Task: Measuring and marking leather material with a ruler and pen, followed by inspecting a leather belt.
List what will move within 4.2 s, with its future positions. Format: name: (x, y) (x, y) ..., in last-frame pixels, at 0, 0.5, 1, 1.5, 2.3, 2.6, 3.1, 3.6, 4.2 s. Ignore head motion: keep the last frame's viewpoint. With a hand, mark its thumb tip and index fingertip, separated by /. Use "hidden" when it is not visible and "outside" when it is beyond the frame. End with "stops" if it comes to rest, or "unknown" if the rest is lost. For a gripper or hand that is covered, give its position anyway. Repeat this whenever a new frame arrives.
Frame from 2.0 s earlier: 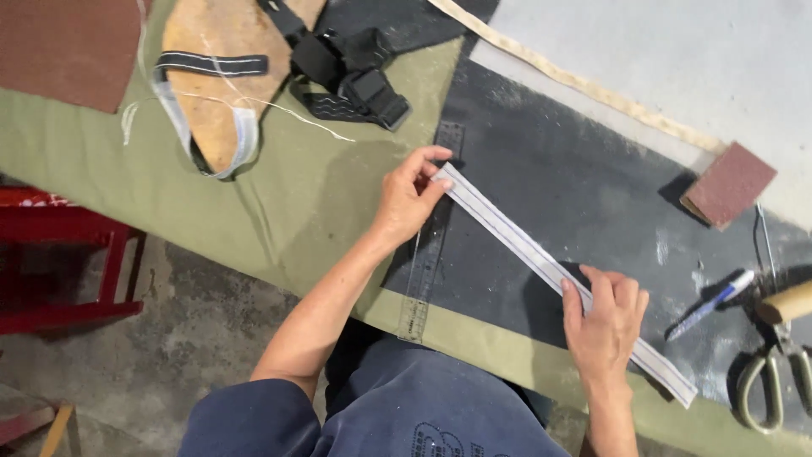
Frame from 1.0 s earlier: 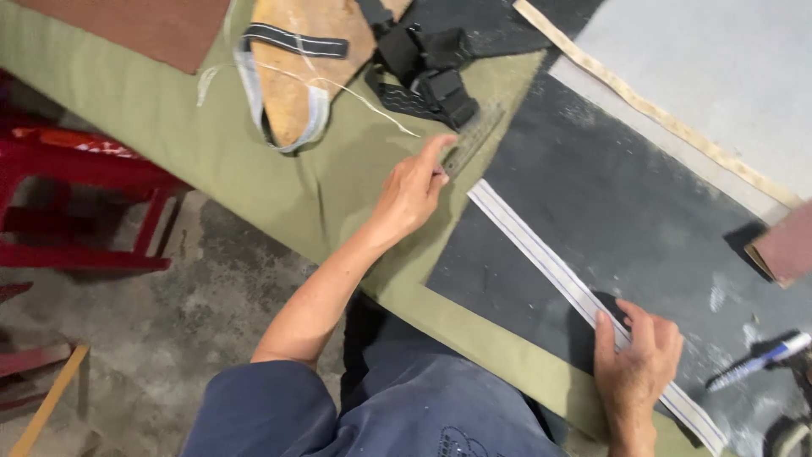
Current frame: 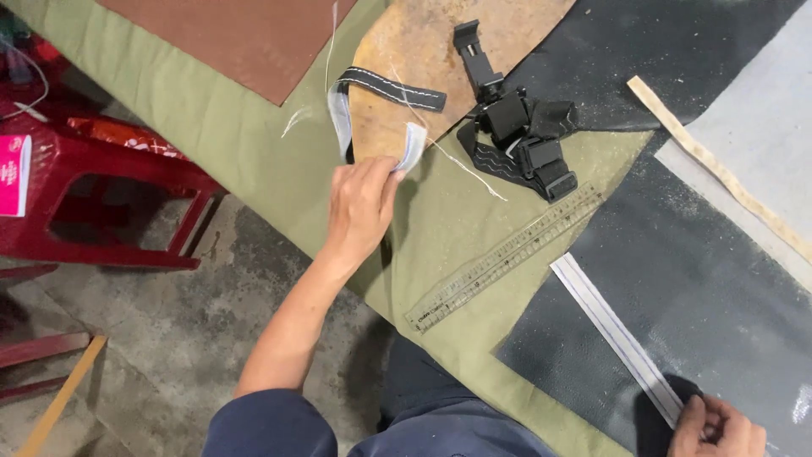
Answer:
black strap with white stitching and loose threads: (343, 133) (416, 258) (506, 328) (604, 361) (646, 409) (639, 414) (610, 400) (618, 382) (608, 375)
left hand: (399, 174)/(397, 178) (520, 311)/(501, 309) (450, 309)/(447, 304) (520, 319)/(523, 300) (550, 328)/(536, 335) (539, 322)/(531, 328) (507, 314)/(503, 316) (524, 303)/(523, 303) (509, 280)/(521, 267)
right hand: (693, 395)/(702, 400) (521, 328)/(529, 324) (716, 422)/(703, 412) outside outside outside outside outside (636, 405)/(647, 384)

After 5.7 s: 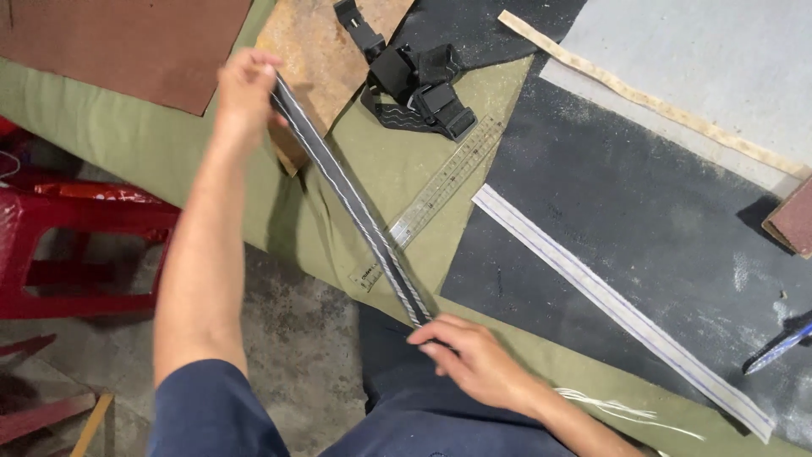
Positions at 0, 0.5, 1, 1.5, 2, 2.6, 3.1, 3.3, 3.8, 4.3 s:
black strap with white stitching and loose threads: (345, 197) (316, 137) (312, 163) (419, 230) stops
right hand: (429, 347)/(411, 345) (326, 351)/(303, 305) (485, 348)/(472, 315) outside outside outside outside outside outside outside

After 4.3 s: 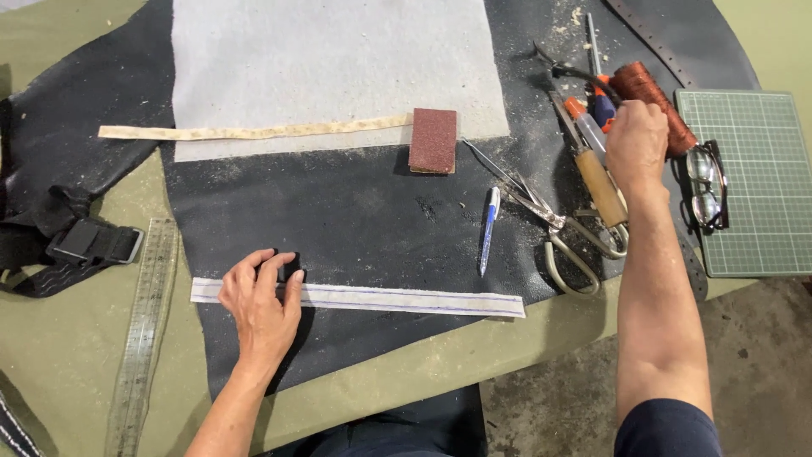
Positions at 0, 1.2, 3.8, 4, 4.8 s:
black leather belt with buckle: (666, 197) (484, 340) (491, 216) (491, 214) (442, 246)
left hand: (297, 275)/(293, 260) (391, 380)/(383, 314) (245, 351)/(222, 323) (240, 350)/(216, 324) (261, 345)/(238, 324)
right hand: (627, 108)/(622, 117) (491, 344)/(486, 341) unknown

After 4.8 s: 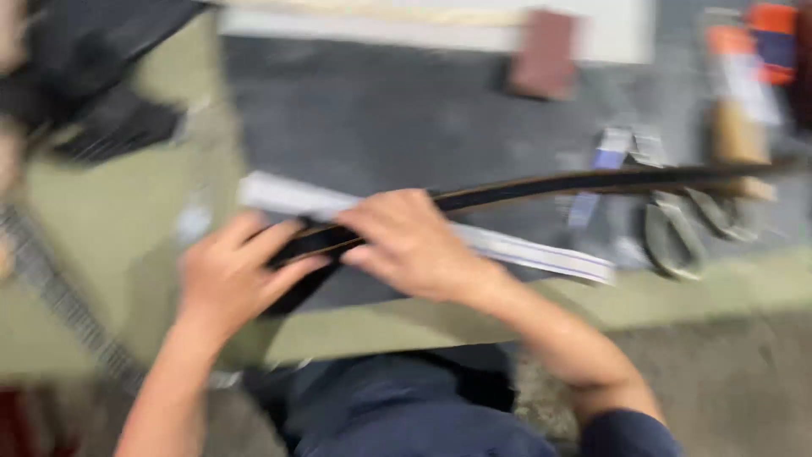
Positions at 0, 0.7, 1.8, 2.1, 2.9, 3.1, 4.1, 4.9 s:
white fabric strip with blue lines: (459, 236) (459, 236) (459, 236) (459, 236) (459, 236) (459, 236) (340, 224) (368, 234)
black leather belt with buckle: (546, 185) (456, 231) (477, 236) (475, 235) (468, 235) (467, 236) (485, 234) (468, 235)
left hand: (318, 259)/(294, 232) (296, 286)/(275, 250) (310, 254)/(314, 259) (315, 252)/(305, 267) (284, 280)/(281, 239) (288, 290)/(278, 242) (269, 202)/(270, 179) (253, 172)/(266, 191)
right hand: (349, 253)/(344, 218) (371, 239)/(374, 244) (383, 241)/(374, 234) (373, 242)/(377, 250) (379, 265)/(373, 235) (376, 267)/(375, 238) (373, 252)/(379, 239) (311, 198)/(313, 188)

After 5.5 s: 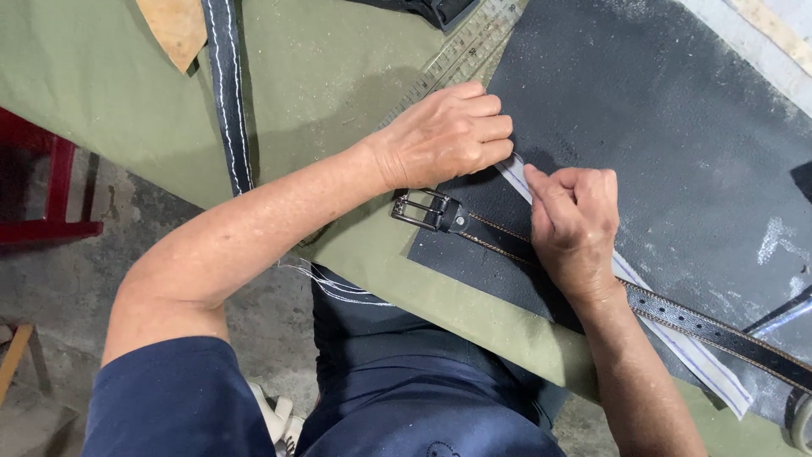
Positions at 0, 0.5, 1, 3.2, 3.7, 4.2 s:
white fabric strip with blue lines: (617, 264) (617, 263) (619, 262) (568, 254) stops
black leather belt with buckle: (660, 307) (660, 307) (660, 307) outside outside outside
left hand: (504, 121)/(479, 148) (496, 150)/(488, 154) (490, 147)/(496, 149) outside unknown

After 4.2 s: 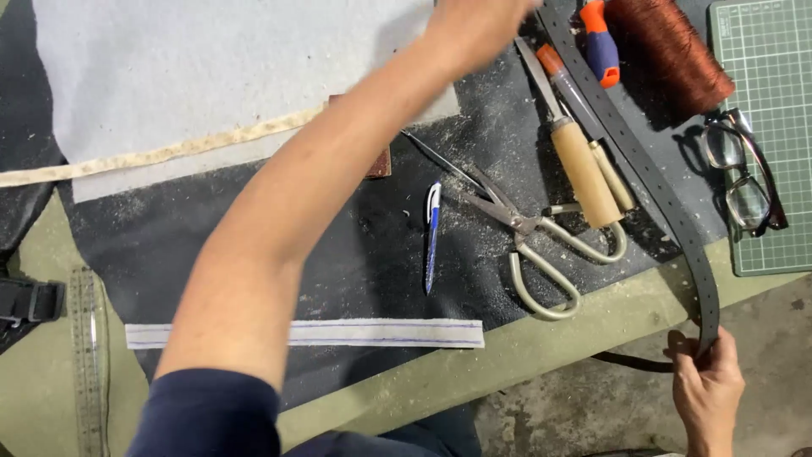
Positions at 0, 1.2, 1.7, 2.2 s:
black leather belt with buckle: (679, 222) (374, 318) stops
clear glue bottle with orange cap: (568, 89) (568, 89) (569, 82) (375, 354)
left hand: (534, 0)/(523, 21) (242, 391)/(251, 378) (253, 414)/(257, 401) (274, 419)/(239, 389)
right hand: (678, 338)/(689, 331) (616, 128)/(625, 97) (581, 110)/(602, 98) (412, 357)/(412, 324)

